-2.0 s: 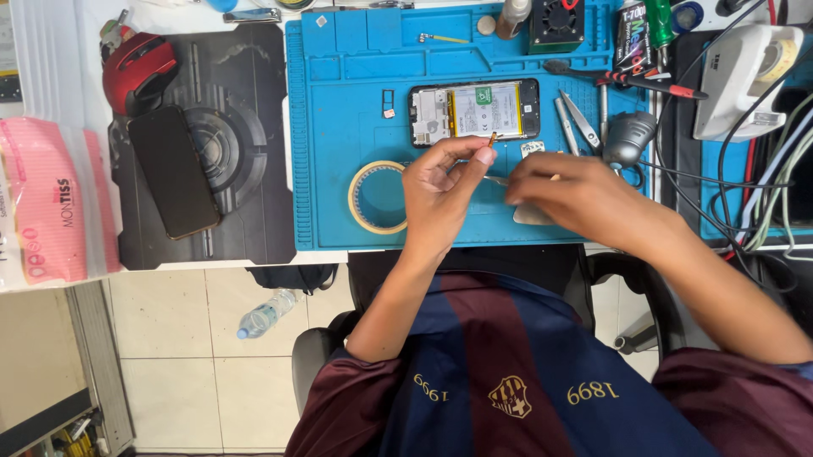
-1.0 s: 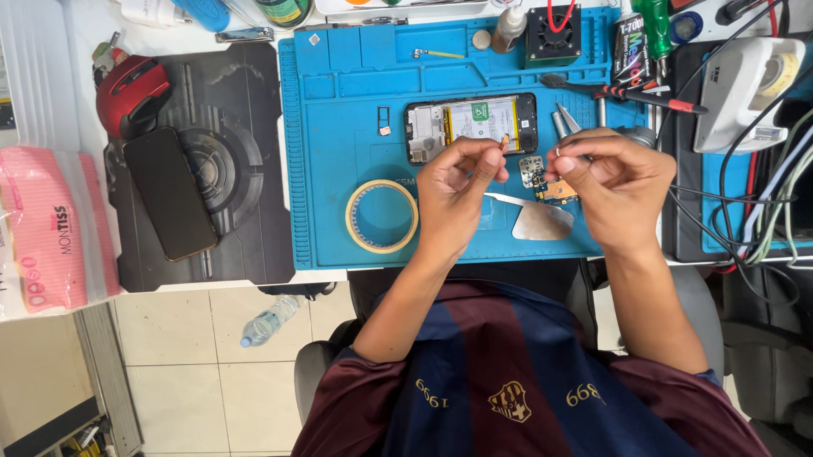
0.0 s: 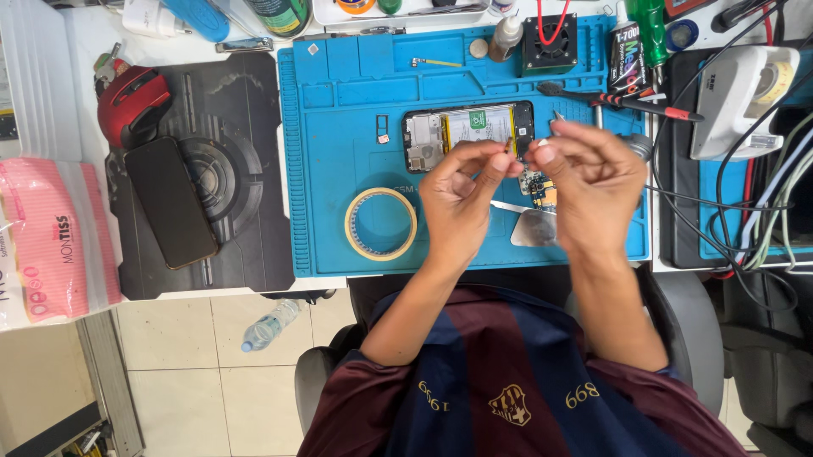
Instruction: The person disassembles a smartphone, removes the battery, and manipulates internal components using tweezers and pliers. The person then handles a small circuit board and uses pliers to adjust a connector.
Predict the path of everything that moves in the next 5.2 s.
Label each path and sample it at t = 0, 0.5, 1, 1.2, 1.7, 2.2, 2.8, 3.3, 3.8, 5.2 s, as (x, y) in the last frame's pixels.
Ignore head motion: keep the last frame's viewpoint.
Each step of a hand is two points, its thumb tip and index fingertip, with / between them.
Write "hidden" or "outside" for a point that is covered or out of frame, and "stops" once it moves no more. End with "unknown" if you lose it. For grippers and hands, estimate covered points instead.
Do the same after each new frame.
small orange and black flex cable: (511, 149) (496, 138) (496, 136) (496, 134) (509, 141) (504, 143) (504, 145) (500, 148) (498, 140) (547, 186)
tiny piece of white tape: (542, 143) (520, 149) (502, 155) hidden hidden hidden hidden hidden hidden hidden
left hand: (504, 159)/(504, 144) (488, 148)/(492, 137) (490, 148)/(494, 138) (492, 148)/(494, 137) (507, 148)/(504, 138) (503, 149)/(487, 124) (492, 147)/(474, 109) (505, 155)/(476, 111) (501, 154)/(468, 111) (537, 196)/(532, 176)
right hand: (540, 150)/(557, 122) (528, 150)/(533, 141) (510, 160)/(534, 127) (503, 153)/(532, 122) (514, 152)/(552, 104) (513, 156)/(564, 106) (518, 157)/(575, 101) (517, 158)/(586, 92) (519, 154)/(585, 97) (557, 189)/(563, 194)

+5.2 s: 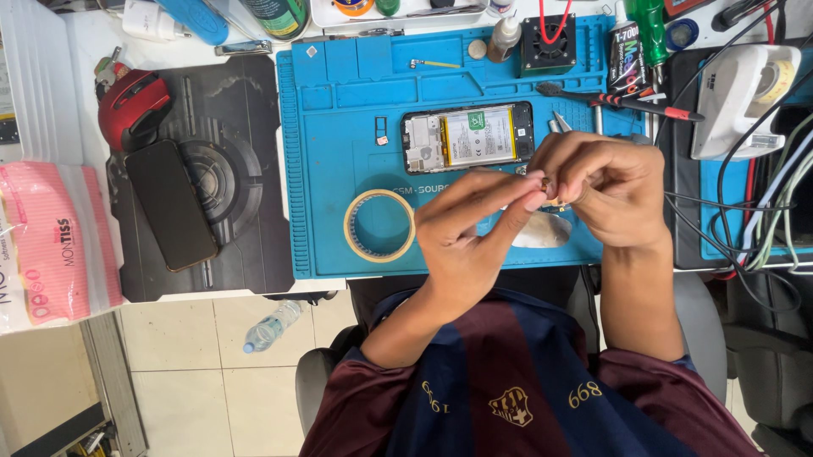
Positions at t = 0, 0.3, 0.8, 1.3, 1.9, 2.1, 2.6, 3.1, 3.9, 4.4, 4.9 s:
small orange and black flex cable: (546, 185) (541, 173) (534, 162) (535, 159) (539, 191) (543, 218) (543, 222) (540, 217) (558, 249) (557, 246) (549, 230)
tiny piece of white tape: hidden hidden hidden hidden hidden hidden hidden hidden hidden (560, 247) (551, 231)
left hand: (536, 195)/(531, 176) (534, 188)/(523, 159) (524, 173)/(521, 148) (523, 174)/(517, 152) (527, 190)/(536, 162) (523, 215)/(548, 199) (530, 238)/(540, 220) (538, 223)/(535, 208) (549, 250)/(551, 238) (546, 248)/(549, 233) (538, 234)/(538, 219)
right hand: (556, 188)/(563, 194) (548, 183)/(552, 179) (543, 175)/(550, 159) (545, 175)/(558, 150) (544, 189)/(557, 166) (545, 214)/(545, 181) (549, 217)/(529, 193) (547, 216)/(551, 207) (557, 246)/(561, 235) (554, 245)/(561, 231) (546, 228)/(554, 218)

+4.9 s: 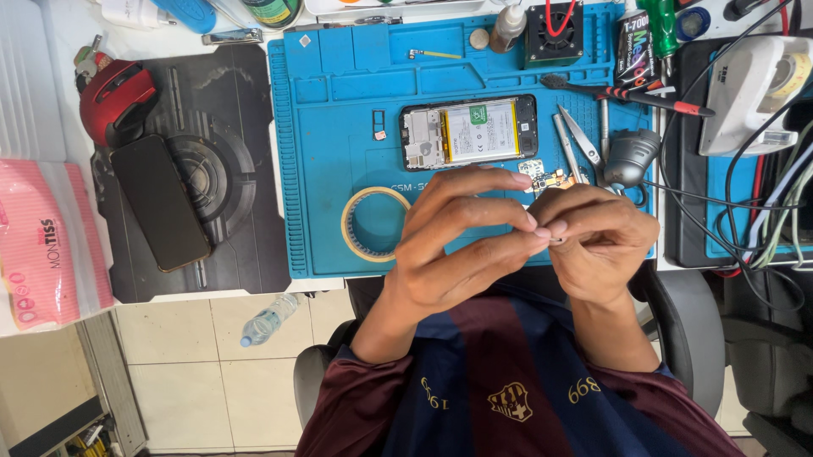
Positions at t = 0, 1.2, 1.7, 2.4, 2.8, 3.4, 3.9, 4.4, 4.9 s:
small orange and black flex cable: (554, 240) (545, 208) (545, 207) (526, 165) (524, 174) (535, 191) (542, 203) (544, 206) (545, 210)
tiny piece of white tape: (556, 241) (548, 210) (547, 208) (531, 164) (535, 174) (540, 191) (545, 205) hidden hidden
left hand: (543, 246)/(545, 234) (540, 214)/(535, 200) (540, 208)/(531, 198) (519, 180)/(510, 165) (522, 182)/(514, 167) (533, 200)/(527, 183) (530, 215)/(536, 208) (540, 222)/(537, 209) (534, 211)/(529, 202)
right hand: (550, 236)/(559, 224) (538, 202)/(554, 196) (539, 198)/(553, 196) (548, 156)/(551, 149) (527, 172)/(534, 155) (542, 172)/(552, 182) (541, 182)/(555, 183) (542, 176)/(554, 191) (555, 167)/(568, 171)

